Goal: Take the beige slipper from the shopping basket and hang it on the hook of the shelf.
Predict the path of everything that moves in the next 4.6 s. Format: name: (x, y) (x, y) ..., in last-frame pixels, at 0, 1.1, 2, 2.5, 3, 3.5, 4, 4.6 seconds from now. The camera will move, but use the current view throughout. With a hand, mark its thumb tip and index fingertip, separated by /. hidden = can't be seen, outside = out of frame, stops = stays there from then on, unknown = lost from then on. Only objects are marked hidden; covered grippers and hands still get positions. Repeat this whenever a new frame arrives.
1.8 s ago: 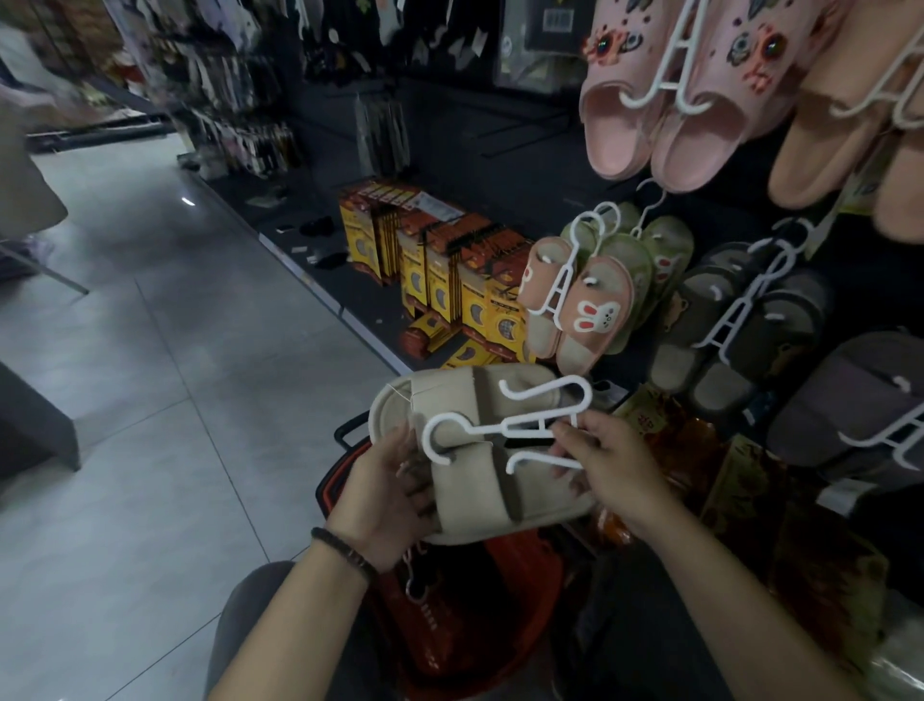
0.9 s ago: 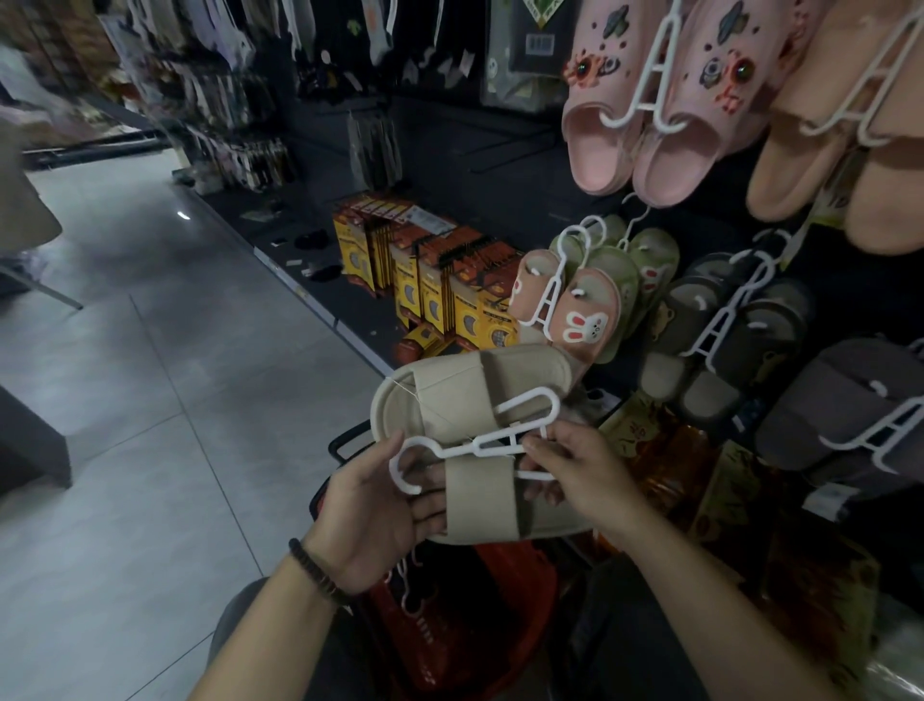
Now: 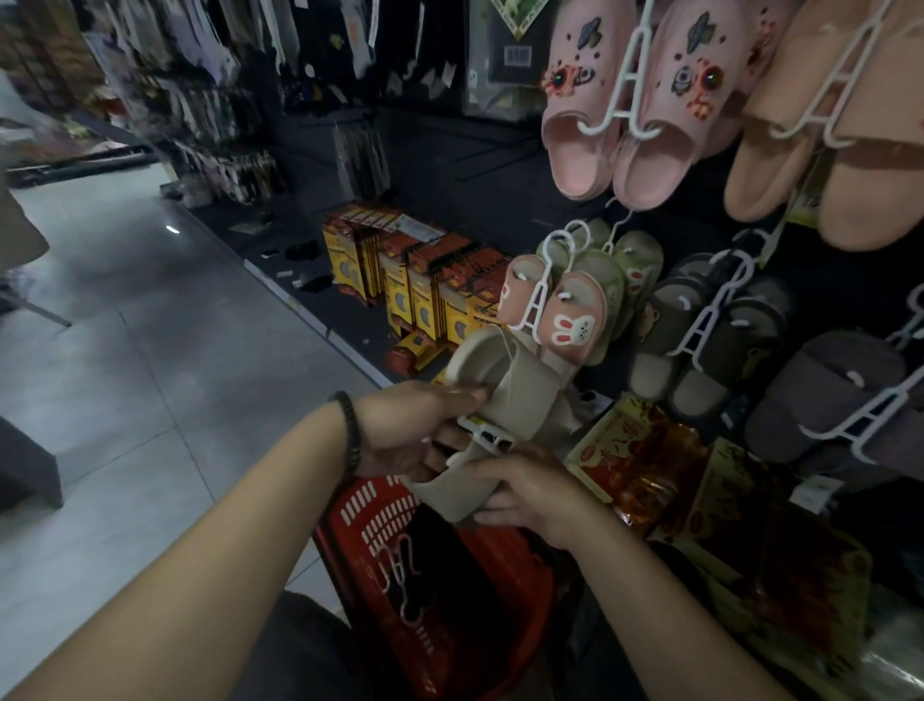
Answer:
pair of beige slippers: (494, 423) (489, 422) (517, 401) (644, 434) (825, 504) (920, 499) (900, 474) (889, 452)
white plastic slipper hanger: (484, 438) (494, 410) (543, 382) (663, 429) (861, 495) outside (923, 454) (911, 437)
left hand: (495, 395)/(498, 429) (513, 347)/(476, 364) (560, 299)/(505, 329) (721, 351)/(650, 358) outside/(889, 424) (921, 367)/outside (908, 362)/outside (841, 380)/(834, 388)
right hand: (460, 465)/(464, 453) (543, 418)/(536, 423) (504, 458)/(494, 470) (760, 439)/(790, 445) (916, 424)/(899, 435) outside outside outside

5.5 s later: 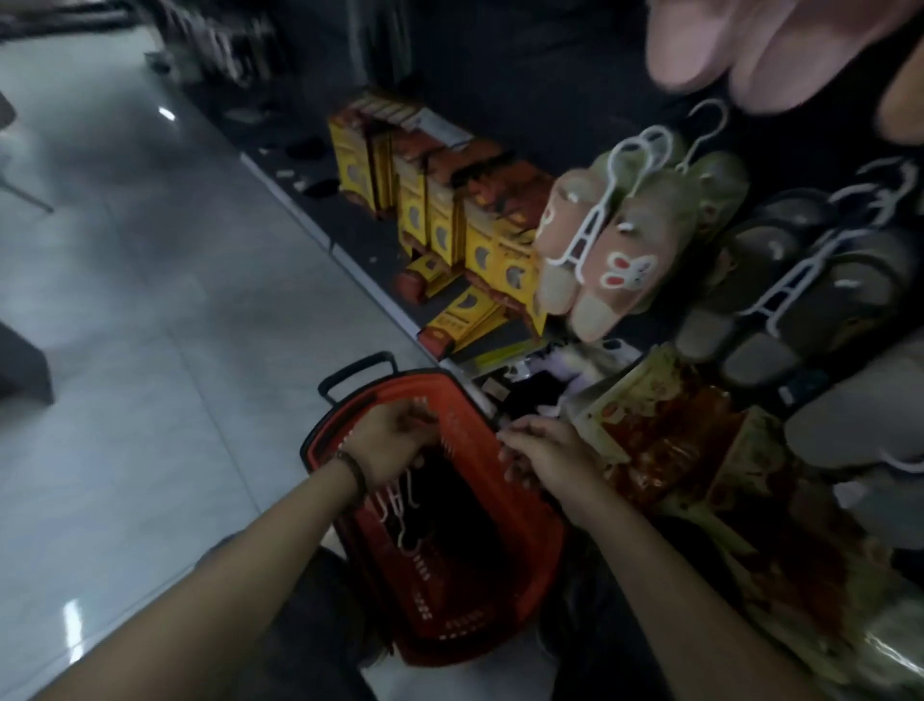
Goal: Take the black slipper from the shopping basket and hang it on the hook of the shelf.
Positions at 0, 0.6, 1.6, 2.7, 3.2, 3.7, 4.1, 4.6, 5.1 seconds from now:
pair of black slippers: (445, 513) (445, 513) (408, 480) (381, 482) (377, 467) (379, 467) (373, 450) (367, 416) (390, 409)
left hand: (433, 430)/(432, 428) (379, 424)/(380, 428) (366, 423)/(365, 431) (347, 472)/(338, 455) (335, 453)/(334, 429) (327, 435)/(319, 426) (315, 433)/(303, 421) (342, 458)/(324, 427) (389, 488)/(363, 451)
right hand: (505, 435)/(503, 449) (448, 468)/(448, 471) (401, 451)/(407, 443) (443, 524)/(445, 504) unknown

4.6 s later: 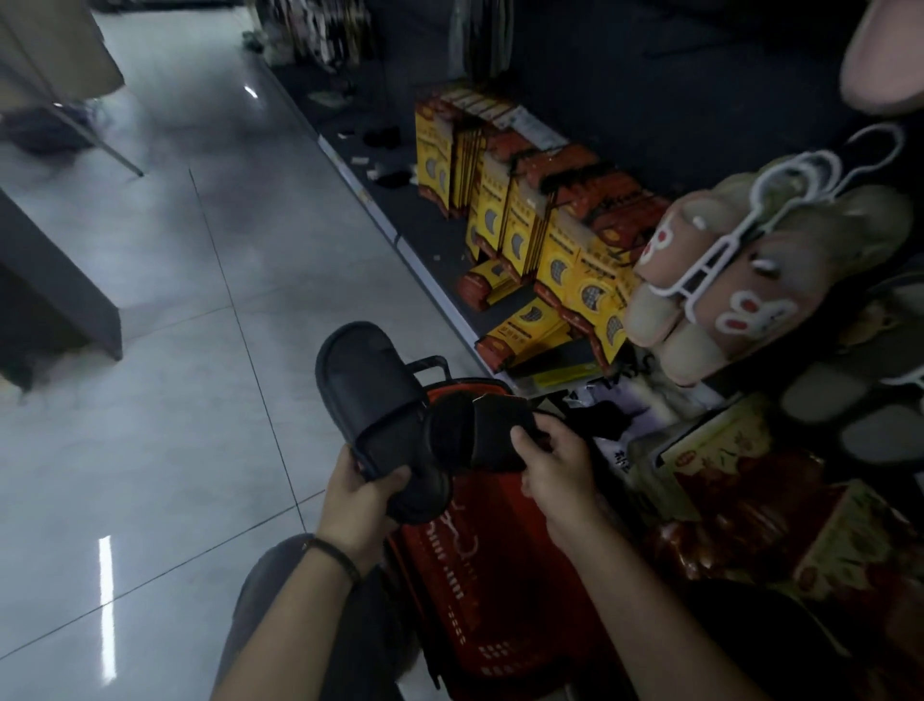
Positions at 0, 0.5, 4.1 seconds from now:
pair of black slippers: (426, 426) (455, 432) (396, 400)
white plastic slipper hanger: (453, 532) hidden (498, 480)
left hand: (405, 477)/(389, 440) (454, 523)/(430, 475) (377, 389)/(379, 400)
right hand: (511, 419)/(517, 412) (513, 435)/(507, 451) (489, 475)/(488, 482)

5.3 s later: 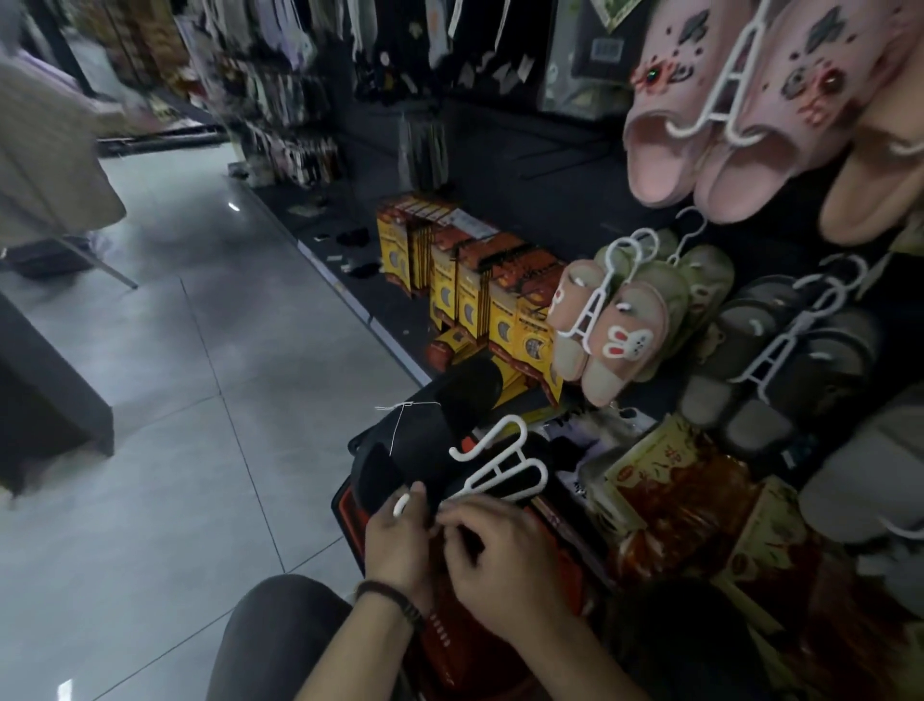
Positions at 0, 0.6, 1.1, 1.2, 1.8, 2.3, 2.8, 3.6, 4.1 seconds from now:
pair of black slippers: (430, 448) (446, 456) (482, 467) (484, 466) (476, 459) (487, 465) (494, 439) (505, 452) (538, 449)
white plastic slipper hanger: (488, 474) (482, 489) (507, 462) (506, 462) (503, 462) (502, 467) (508, 445) (520, 450) (572, 450)
left hand: (425, 488)/(432, 508) (426, 480)/(437, 484) (433, 474)/(447, 484) (433, 475)/(449, 481) (426, 479)/(448, 487) (425, 464)/(462, 469) (450, 463)/(475, 448) (516, 390)/(526, 382) (585, 392)/(560, 397)
right hand: (453, 529)/(443, 523) (518, 460)/(512, 465) (555, 427)/(551, 441) (554, 427)/(549, 441) (549, 428)/(544, 431) (548, 423)/(542, 429) (559, 407)/(551, 406) (541, 475)/(535, 462) (621, 409)/(596, 415)

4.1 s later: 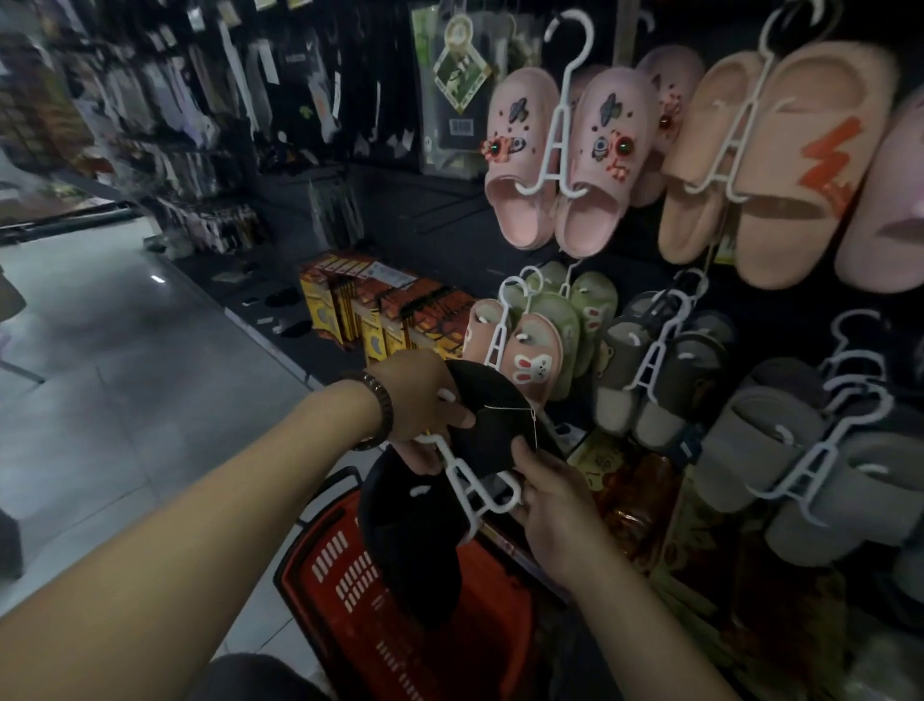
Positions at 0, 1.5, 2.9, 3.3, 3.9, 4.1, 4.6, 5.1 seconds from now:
pair of black slippers: (440, 484) (573, 489) (681, 517) (718, 489) (736, 530) (777, 552) (818, 512) (814, 504)
white plastic slipper hanger: (465, 480) (578, 478) hidden (744, 484) (803, 518) (849, 531) (840, 488) (834, 483)
left hand: (469, 425)/(450, 433) (572, 357)/(581, 342) unknown
right hand: (507, 435)/(497, 442) (680, 516)/(659, 513) (617, 527)/(599, 550) (623, 535)/(620, 544) (902, 460)/(921, 446) (884, 443)/(884, 427) (905, 415)/(889, 432) (893, 409)/(883, 414)

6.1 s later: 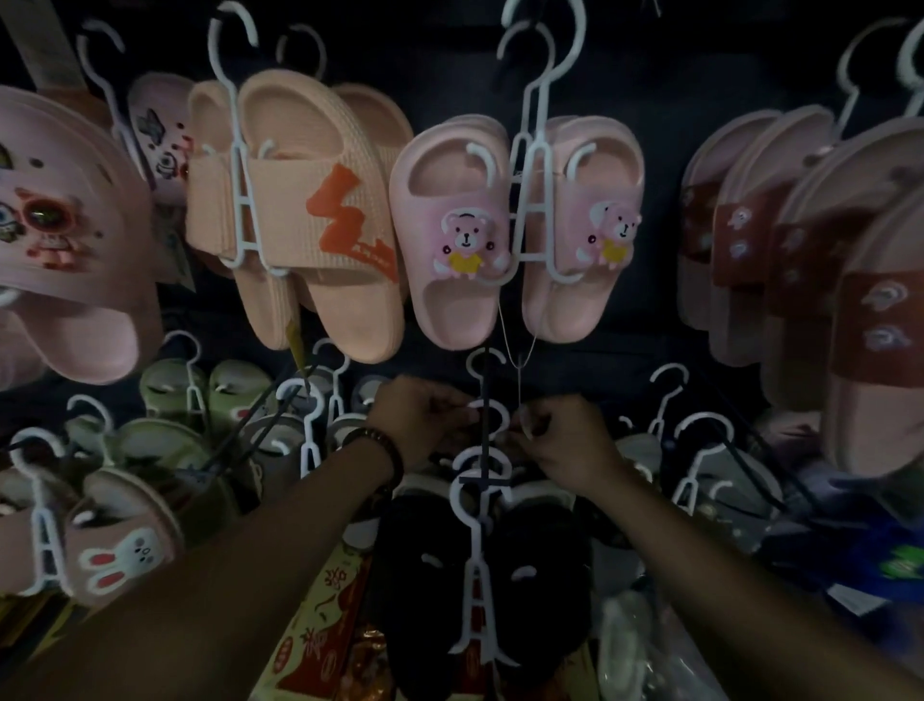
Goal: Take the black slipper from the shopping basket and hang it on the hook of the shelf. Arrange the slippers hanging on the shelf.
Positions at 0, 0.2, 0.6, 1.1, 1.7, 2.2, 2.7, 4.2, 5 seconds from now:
pair of beige slippers: (484, 494) (484, 494) (484, 494) (484, 494) (484, 499) (484, 466) (484, 471) hidden (464, 476)
pair of black slippers: (481, 585) (481, 585) (481, 585) (481, 585) (481, 585) (481, 585) (481, 585) (478, 567) (479, 577)
white plastic slipper hanger: (482, 465) (482, 465) (482, 465) (482, 465) (484, 465) (485, 434) (484, 435) (483, 423) (483, 423)
white plastic slipper hanger: (476, 585) (476, 585) (476, 585) (476, 585) (476, 585) (476, 585) (476, 585) (478, 548) (458, 492)
dark purple slippers on a hanger: (487, 445) (486, 436) (485, 434) (475, 424) stops
left hand: (468, 415)/(472, 411) (466, 402)/(471, 396) (469, 382)/(468, 377) (435, 430)/(441, 429) (444, 463)/(454, 452) (454, 422)/(461, 412) (435, 432)/(443, 432) (472, 465)/(478, 448) (299, 520)/(306, 518)
right hand: (498, 437)/(527, 451) (502, 417)/(514, 430) (514, 419)/(512, 402) (538, 428)/(536, 430) (503, 476)/(501, 463) (506, 426)/(507, 417) (525, 433)/(522, 425) (498, 450)/(499, 458) (347, 534)/(357, 549)

